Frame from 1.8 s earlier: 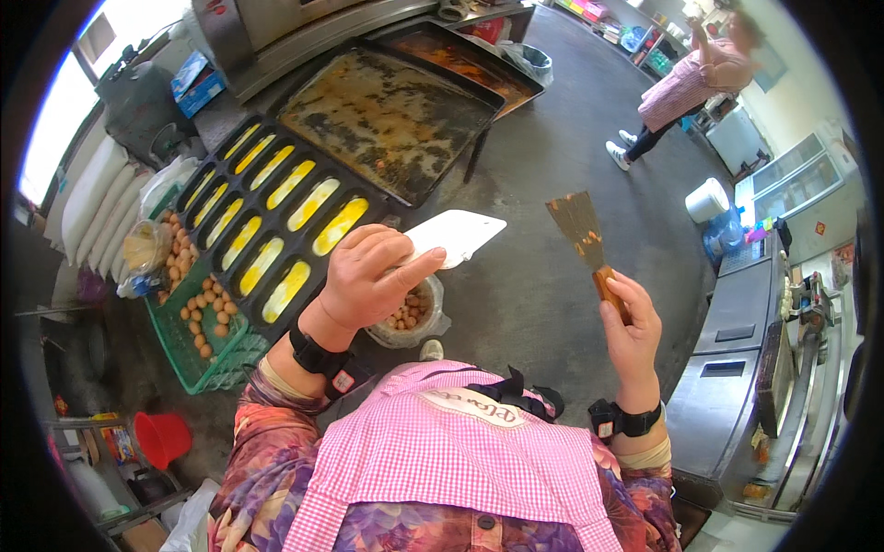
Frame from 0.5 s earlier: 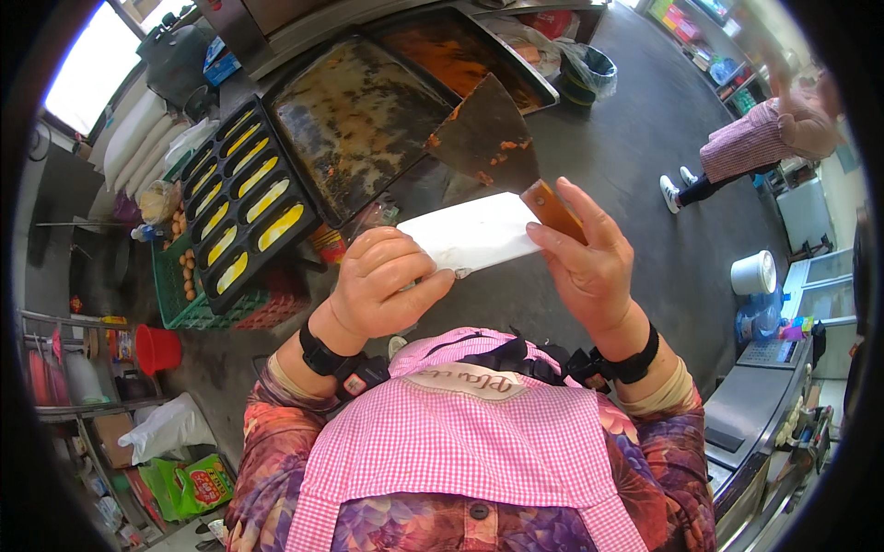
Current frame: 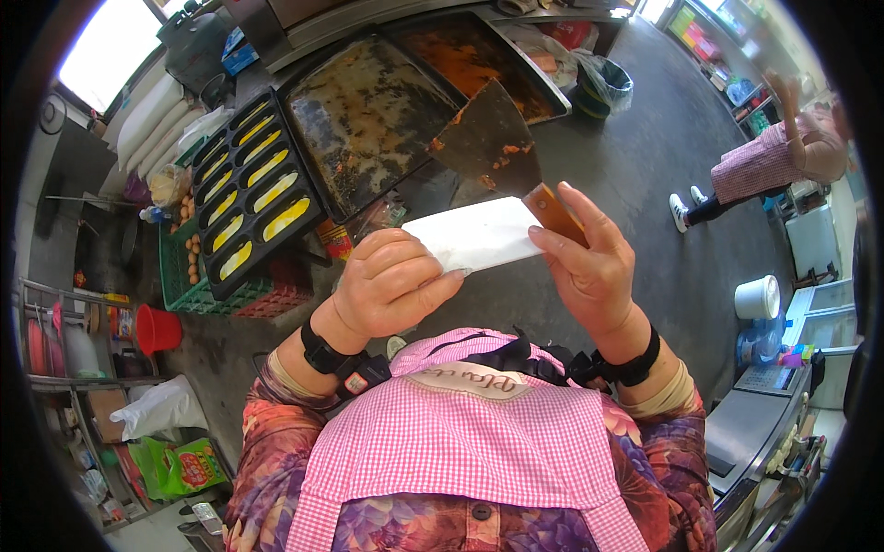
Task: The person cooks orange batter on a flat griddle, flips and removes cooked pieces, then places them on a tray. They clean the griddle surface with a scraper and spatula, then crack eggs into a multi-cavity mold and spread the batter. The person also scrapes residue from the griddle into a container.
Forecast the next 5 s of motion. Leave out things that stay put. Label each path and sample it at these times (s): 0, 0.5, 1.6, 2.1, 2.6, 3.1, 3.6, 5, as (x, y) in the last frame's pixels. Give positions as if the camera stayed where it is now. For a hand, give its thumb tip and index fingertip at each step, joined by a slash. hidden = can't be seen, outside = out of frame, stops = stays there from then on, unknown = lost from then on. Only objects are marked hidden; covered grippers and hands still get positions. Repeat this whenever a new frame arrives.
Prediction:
white plastic dough scraper: (472, 235) (478, 233) (408, 85) (380, 134) (403, 85) (370, 119) (361, 141) (253, 275)
metal spatula with wooden handle: (517, 171) (505, 174) (432, 98) (451, 89) (451, 98) (441, 91) (437, 89) (360, 179)
left hand: (441, 282)/(457, 276) (448, 264)/(454, 254) (400, 109)/(390, 110) (375, 151)/(369, 151) (399, 107)/(391, 111) (369, 136)/(363, 138) (353, 155)/(347, 159) (257, 300)/(260, 300)
right hand: (545, 245)/(539, 232) (538, 239)/(532, 227) (459, 118)/(443, 109) (475, 96)/(468, 91) (472, 84)/(460, 96) (464, 79)/(452, 90) (467, 80)/(452, 88) (408, 208)/(393, 191)

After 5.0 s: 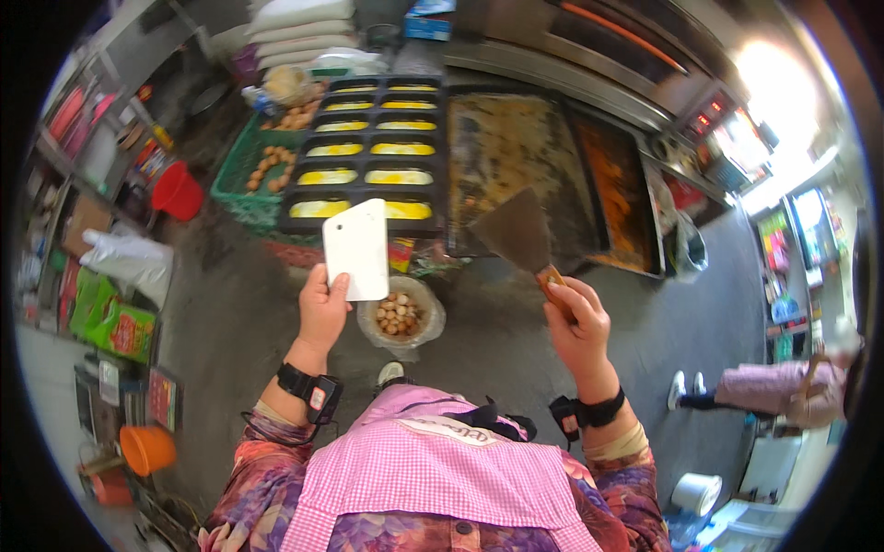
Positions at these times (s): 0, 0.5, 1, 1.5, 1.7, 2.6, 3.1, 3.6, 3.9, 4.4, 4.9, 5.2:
white plastic dough scraper: (356, 250) (185, 291) (150, 282) (162, 221) (173, 201) (174, 195) (171, 203) stops
metal spatula with wooden handle: (532, 254) (286, 219) (243, 184) (252, 181) (252, 186) (247, 185) (254, 179) (244, 184) (244, 192) (249, 183) (240, 198) (241, 199)
left hand: (345, 274)/(346, 276) (182, 311)/(184, 312) (146, 300)/(148, 302) (154, 232)/(155, 234) (164, 211)/(165, 213) (166, 202)/(166, 205) (162, 211)/(164, 212) stops
right hand: (551, 303)/(556, 286) (302, 249)/(303, 236) (240, 188)/(244, 180) (248, 178)/(253, 175) (248, 187)/(253, 185) (242, 192)/(246, 192) (248, 189)/(252, 188) (241, 189)/(245, 188) (241, 194)/(245, 191) (243, 185)/(247, 178) (240, 198)/(240, 194) (240, 201)/(241, 194)

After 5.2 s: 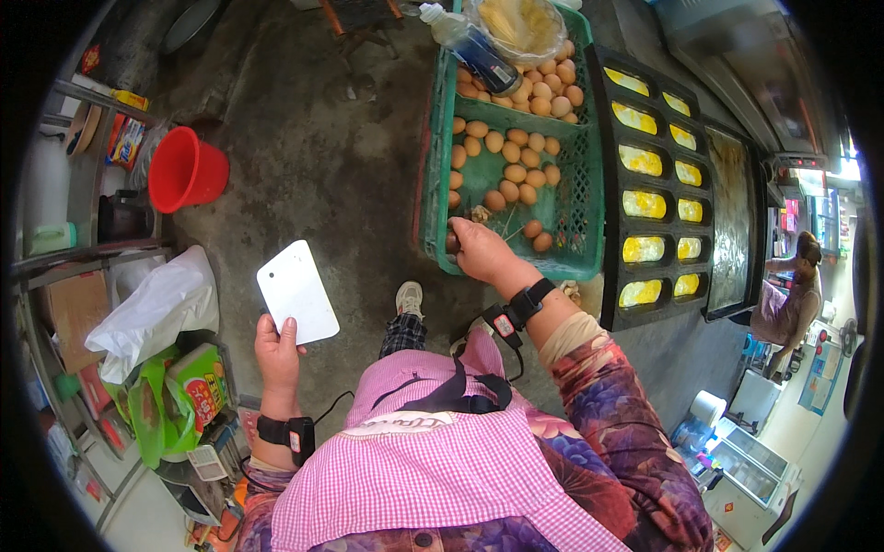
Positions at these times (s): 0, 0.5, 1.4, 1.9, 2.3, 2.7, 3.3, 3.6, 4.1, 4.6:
white plastic dough scraper: (297, 293) (306, 266) (631, 451) (684, 447) (735, 410) (756, 375) (787, 282) (767, 215) (738, 143) (717, 206)
left hand: (287, 317)/(289, 317) (297, 296)/(298, 291) (613, 448)/(614, 444) (681, 432)/(690, 427) (691, 374)/(691, 369) (696, 372)/(695, 369) (674, 357)/(673, 354) (657, 363)/(656, 359) (653, 377)/(651, 375) (655, 361)/(653, 358)
right hand: (462, 246)/(453, 229) (518, 248)/(514, 211) (631, 465)/(654, 446) (687, 455)/(689, 449) (737, 420)/(736, 417) (759, 382)/(760, 379) (792, 287)/(793, 281) (774, 217)/(773, 211) (739, 155)/(737, 152) (727, 215)/(722, 212)

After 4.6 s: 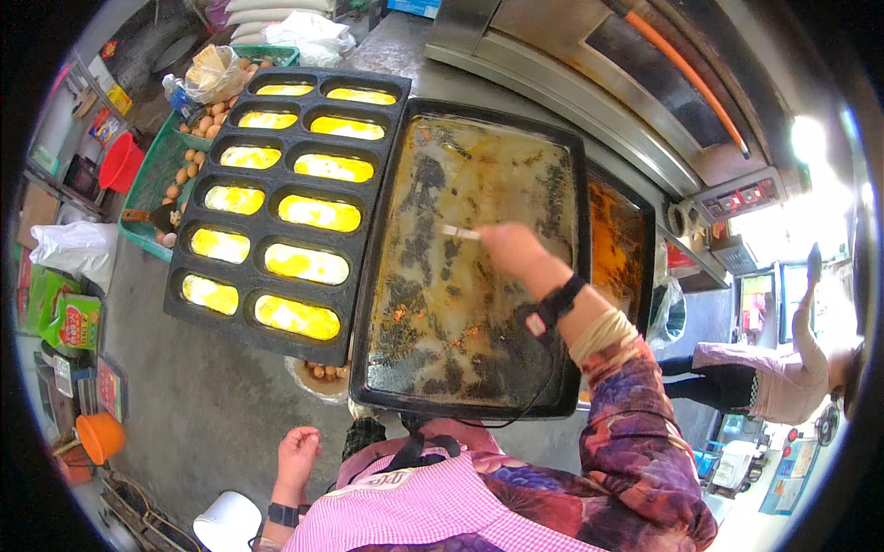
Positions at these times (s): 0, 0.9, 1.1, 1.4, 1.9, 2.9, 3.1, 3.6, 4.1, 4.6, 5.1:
white plastic dough scraper: (464, 233) (546, 171) (494, 165) (477, 126) (427, 150) (505, 204) (536, 154) (537, 209) (504, 357) (554, 314) (498, 268)
left hand: (314, 437)/(315, 433) (311, 449)/(312, 446) (315, 452)/(315, 448) (314, 453)/(314, 450) (321, 455)/(322, 452) (299, 435)/(300, 432) (308, 442)/(309, 440) (320, 436)/(323, 432) (327, 419)/(331, 415) (305, 424)/(309, 420) (308, 431)/(311, 428)
right hand: (493, 248)/(483, 244) (552, 168)/(552, 167) (505, 164)/(508, 160) (494, 137)/(491, 131) (451, 154)/(445, 154) (540, 219)/(524, 208) (560, 166)/(545, 156) (568, 219)/(559, 215) (535, 380)/(522, 366) (557, 314)/(566, 309) (505, 273)/(518, 263)

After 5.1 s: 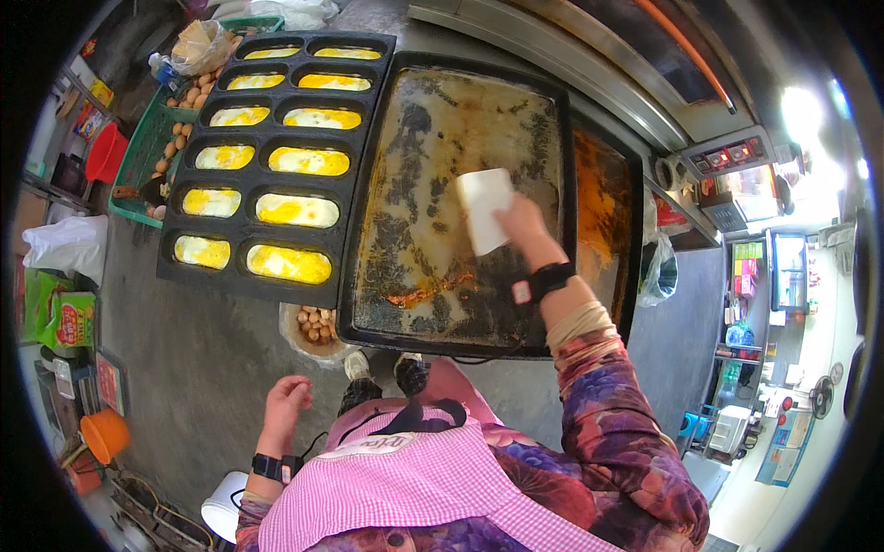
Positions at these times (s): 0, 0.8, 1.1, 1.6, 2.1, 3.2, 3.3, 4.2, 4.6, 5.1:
white plastic dough scraper: (486, 210) (532, 113) (451, 133) (424, 266) (383, 289) (550, 262) (539, 278) (477, 278) (521, 300) (518, 282)
left hand: (304, 386)/(306, 383) (321, 406)/(322, 402) (324, 407)/(325, 404) (309, 396)/(312, 392) (294, 403)/(298, 399) (303, 382)/(307, 379) (304, 382)/(308, 379) (305, 370)/(310, 366) (306, 367)/(310, 364) unknown
right hand: (494, 214)/(506, 205) (527, 111)/(532, 115) (461, 134)/(465, 123) (443, 253)/(440, 238) (423, 287)/(418, 284) (557, 286)/(561, 281) (542, 306)/(545, 299) (483, 304)/(491, 298) (516, 304)/(525, 296) (508, 289)/(516, 279)

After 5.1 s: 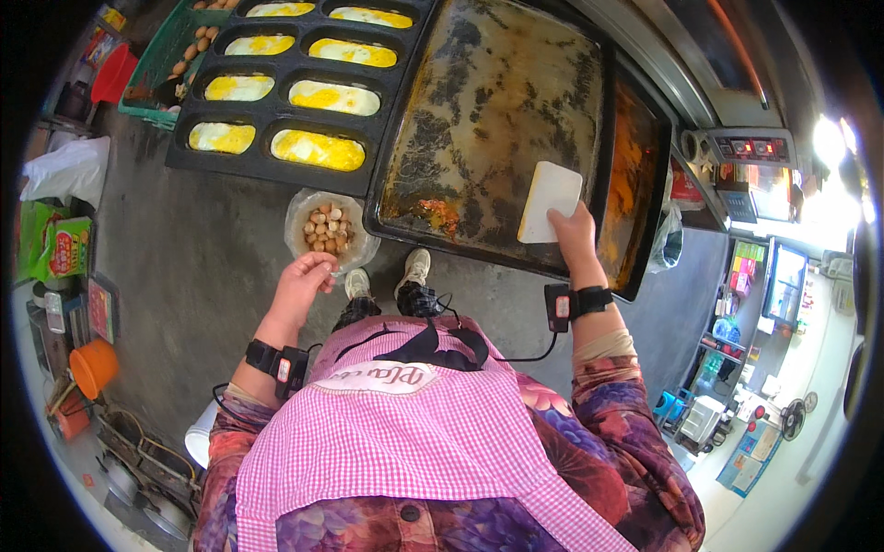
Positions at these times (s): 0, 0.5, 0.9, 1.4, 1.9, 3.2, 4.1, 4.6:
white plastic dough scraper: (550, 203) (558, 180) (448, 171) (430, 212) (371, 221) (559, 193) (510, 201) (474, 171)
right hand: (540, 207)/(547, 200) (550, 184)/(557, 178) (465, 172)/(462, 154) (446, 211)/(438, 192) (394, 222)/(385, 206) (560, 205)/(564, 196) (507, 207)/(517, 201) (475, 173)/(482, 162)

